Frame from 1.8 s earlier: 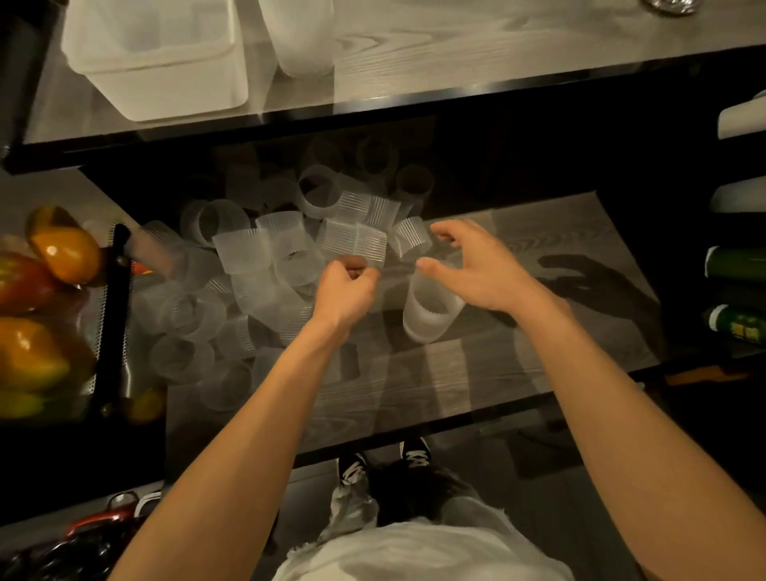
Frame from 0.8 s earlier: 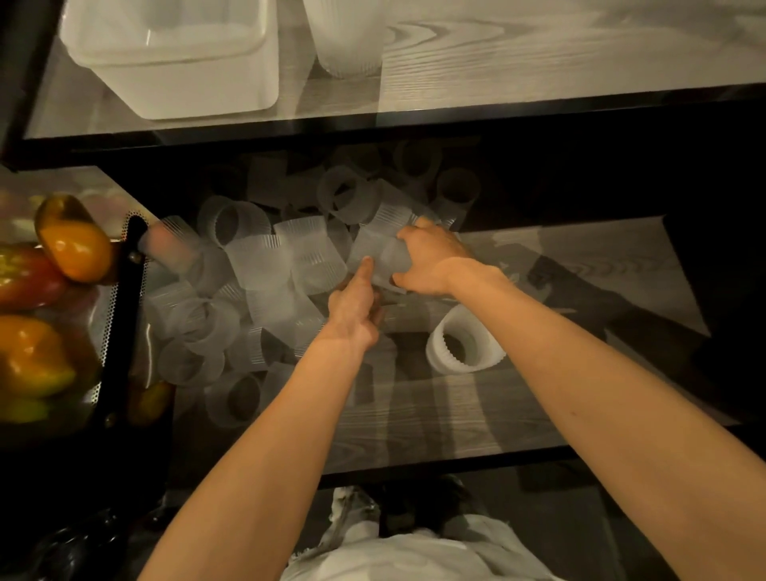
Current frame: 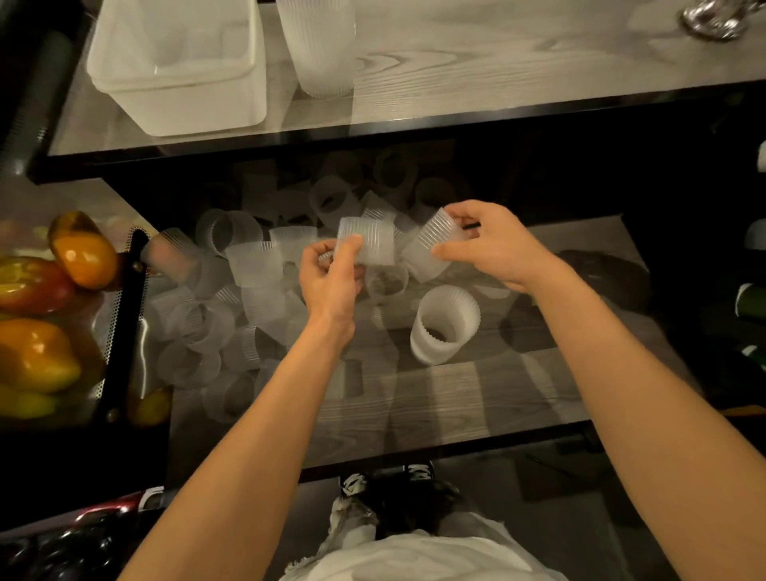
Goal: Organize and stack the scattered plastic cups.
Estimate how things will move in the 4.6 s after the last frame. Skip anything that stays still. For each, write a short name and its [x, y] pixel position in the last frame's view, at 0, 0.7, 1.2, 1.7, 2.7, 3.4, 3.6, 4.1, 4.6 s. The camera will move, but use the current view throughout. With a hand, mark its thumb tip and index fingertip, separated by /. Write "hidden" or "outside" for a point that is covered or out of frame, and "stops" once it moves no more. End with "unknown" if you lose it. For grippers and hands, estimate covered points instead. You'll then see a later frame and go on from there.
clear ribbed plastic cup: [366, 241] [405, 256] [413, 257] [438, 260] [446, 308] hidden hidden hidden hidden
clear ribbed plastic cup: [432, 246] [446, 265] [449, 267] [450, 270] [443, 319] hidden hidden hidden hidden
clear ribbed plastic cup: hidden [379, 369] [379, 369] [379, 369] hidden [354, 343] [357, 344] [320, 295] [437, 301]
left hand: [360, 240]/[344, 248] [407, 235]/[382, 222] [419, 237]/[386, 224] [427, 251]/[408, 224] [417, 284]/[429, 278] [357, 332]/[367, 331] [358, 336]/[367, 327] [340, 277]/[320, 251] [425, 305]/[414, 245]
right hand: [431, 251]/[443, 209] [442, 287]/[432, 227] [442, 290]/[443, 225] [444, 292]/[449, 230] [454, 342]/[462, 286] [371, 355]/[375, 338] [369, 359]/[379, 337] [348, 310]/[350, 274] [451, 297]/[483, 232]

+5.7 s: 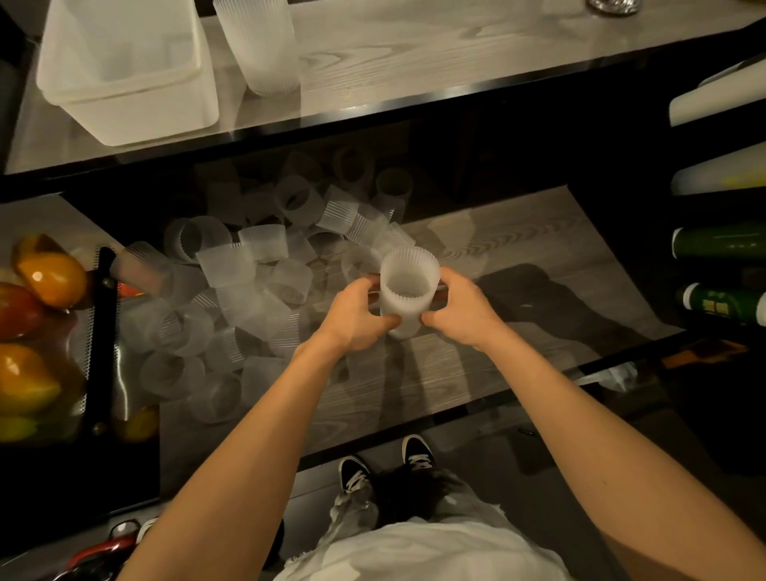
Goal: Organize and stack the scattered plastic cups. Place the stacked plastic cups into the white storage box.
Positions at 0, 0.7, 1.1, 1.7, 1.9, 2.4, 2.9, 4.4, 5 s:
stack of translucent ribbed cups: [408, 291] [338, 91] outside outside outside outside outside outside [77, 14]
stack of frosted ribbed cups: [259, 44] [259, 44] [259, 44] [259, 44] [259, 44] [259, 44] [265, 48] [121, 30] [122, 46]
left hand: [400, 319]/[386, 281] [335, 101]/[316, 65] outside outside outside outside outside outside outside
right hand: [418, 319]/[418, 276] [364, 109]/[373, 57] outside outside outside outside outside outside outside

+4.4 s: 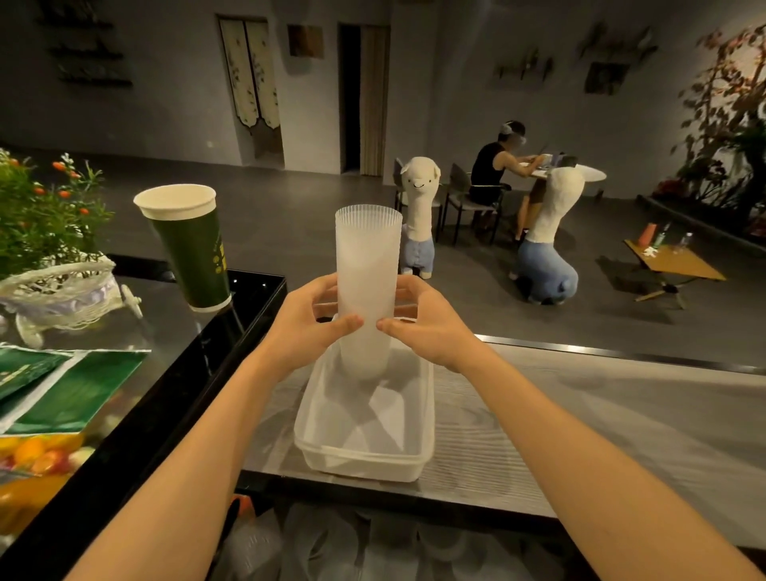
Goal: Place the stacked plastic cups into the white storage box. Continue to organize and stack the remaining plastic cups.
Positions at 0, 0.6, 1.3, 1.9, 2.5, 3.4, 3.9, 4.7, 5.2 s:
stack of translucent ribbed cups: [367, 281] [358, 392] [358, 392] [358, 392] [358, 392] [358, 392] [358, 392] hidden hidden
stack of frosted ribbed cups: [365, 355] [361, 371] [361, 371] [361, 371] [361, 371] [361, 371] [361, 371] hidden hidden
left hand: [361, 319]/[353, 278] [333, 350]/[323, 329] outside outside outside outside outside outside outside
right hand: [378, 322]/[384, 284] [408, 364]/[408, 341] outside outside outside outside outside outside outside

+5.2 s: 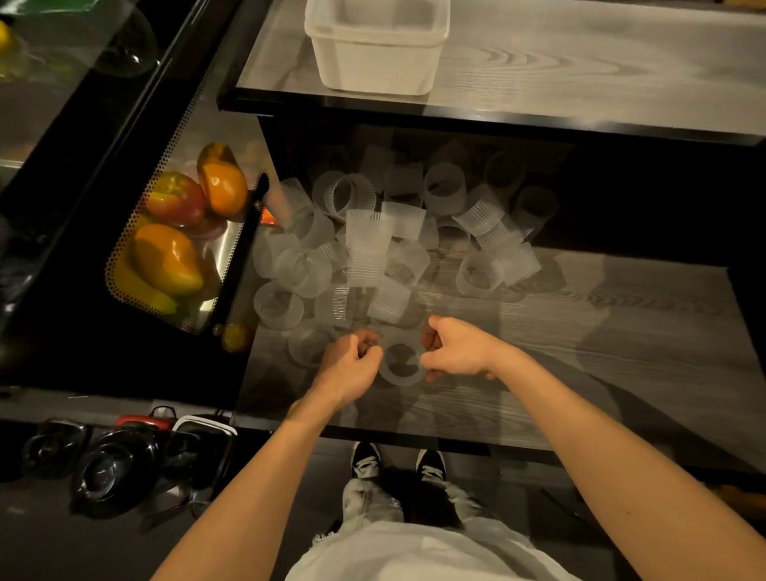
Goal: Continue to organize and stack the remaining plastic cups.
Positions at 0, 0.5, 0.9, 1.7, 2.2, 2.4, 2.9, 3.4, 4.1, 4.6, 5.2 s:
clear ribbed plastic cup: [390, 301] [385, 292] [395, 293] [396, 336] [385, 321] [384, 320] hidden hidden hidden hidden hidden
clear ribbed plastic cup: [369, 231] [369, 231] [369, 231] [369, 231] [369, 231] [369, 231] [374, 236] [374, 242] [392, 322] [393, 337] hidden
left hand: [377, 347]/[384, 345] [380, 317]/[377, 314] [396, 305]/[375, 298] [388, 363]/[379, 313] [386, 355]/[377, 302] [391, 361]/[381, 304] [363, 273]/[345, 248] [372, 262]/[344, 224] [389, 347]/[375, 303] [388, 356]/[377, 305] [436, 294]/[422, 286]
right hand: [424, 360]/[425, 347] [411, 306]/[411, 290] [405, 298]/[417, 283] [405, 368]/[408, 320] [401, 356]/[405, 310] [420, 362]/[402, 308] [391, 252]/[406, 238] [382, 260]/[400, 237] [401, 354]/[418, 318] [423, 362]/[419, 325] [448, 309]/[446, 274]

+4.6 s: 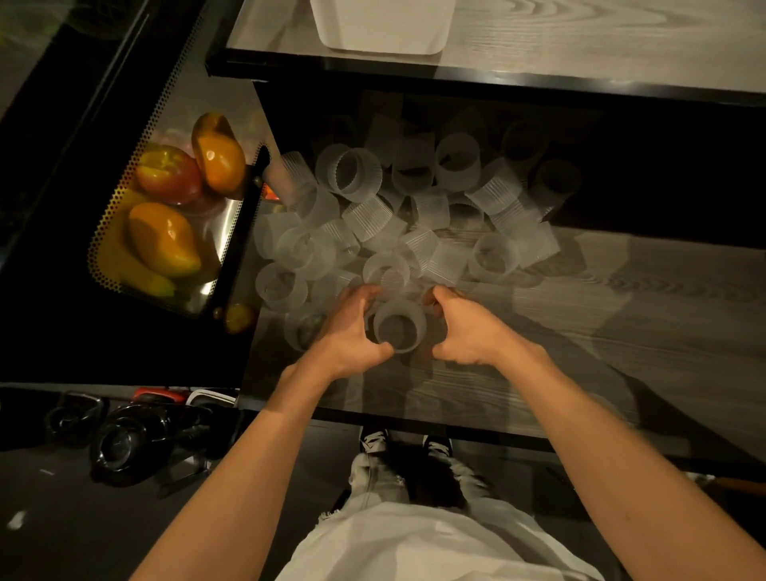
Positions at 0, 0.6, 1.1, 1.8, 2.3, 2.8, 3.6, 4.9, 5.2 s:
clear ribbed plastic cup: [418, 248] [421, 249] [425, 253] [401, 324] hidden hidden hidden hidden hidden
clear ribbed plastic cup: [448, 261] [453, 265] [468, 279] [444, 287] [454, 312] [478, 319] [403, 316] hidden hidden
clear ribbed plastic cup: [385, 272] [385, 272] [385, 272] [385, 272] [385, 272] [385, 272] [385, 272] [408, 263] [397, 302]
left hand: [394, 343]/[382, 290] [445, 279]/[431, 269] [445, 265]/[431, 261] [378, 305]/[390, 294] [403, 302]/[407, 290] [455, 313]/[452, 314] [382, 293]/[397, 292] [379, 253]/[386, 243] [370, 286]/[377, 279]
right hand: [430, 350]/[426, 310] [458, 294]/[457, 256] [468, 297]/[466, 265] [425, 319]/[414, 317] [453, 310]/[459, 326] [486, 330]/[479, 316] [423, 305]/[428, 321] [431, 252]/[424, 254] [422, 292]/[421, 292]

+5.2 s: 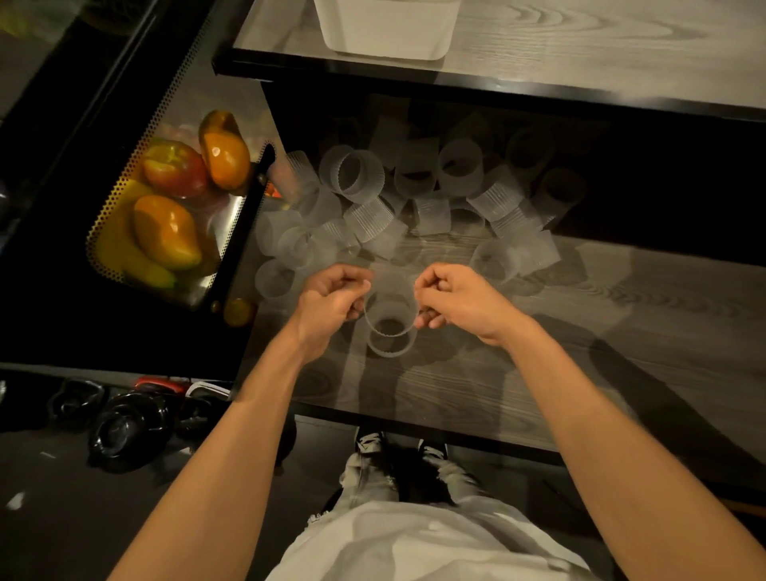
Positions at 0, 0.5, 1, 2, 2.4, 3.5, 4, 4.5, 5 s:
clear ribbed plastic cup: [391, 304] [389, 323] hidden hidden hidden hidden hidden hidden hidden
clear ribbed plastic cup: [332, 292] [332, 292] [332, 292] [388, 326] [391, 339] hidden hidden hidden hidden
clear ribbed plastic cup: hidden hidden hidden [318, 289] [318, 289] [320, 289] [352, 291] [385, 332] [383, 339]
left hand: [365, 287]/[373, 280] [365, 308]/[371, 301] [326, 300]/[329, 300] [361, 310]/[365, 306] [363, 325]/[367, 320] [314, 301]/[303, 285] [323, 268]/[329, 267] [363, 306]/[367, 317] [304, 307]/[303, 311]
right hand: [417, 295]/[415, 295] [416, 317]/[416, 314] [402, 292]/[400, 288] [415, 306]/[409, 306] [413, 326]/[413, 322] [346, 283]/[335, 275] [361, 255]/[367, 269] [395, 299]/[406, 316] [377, 291]/[376, 298]

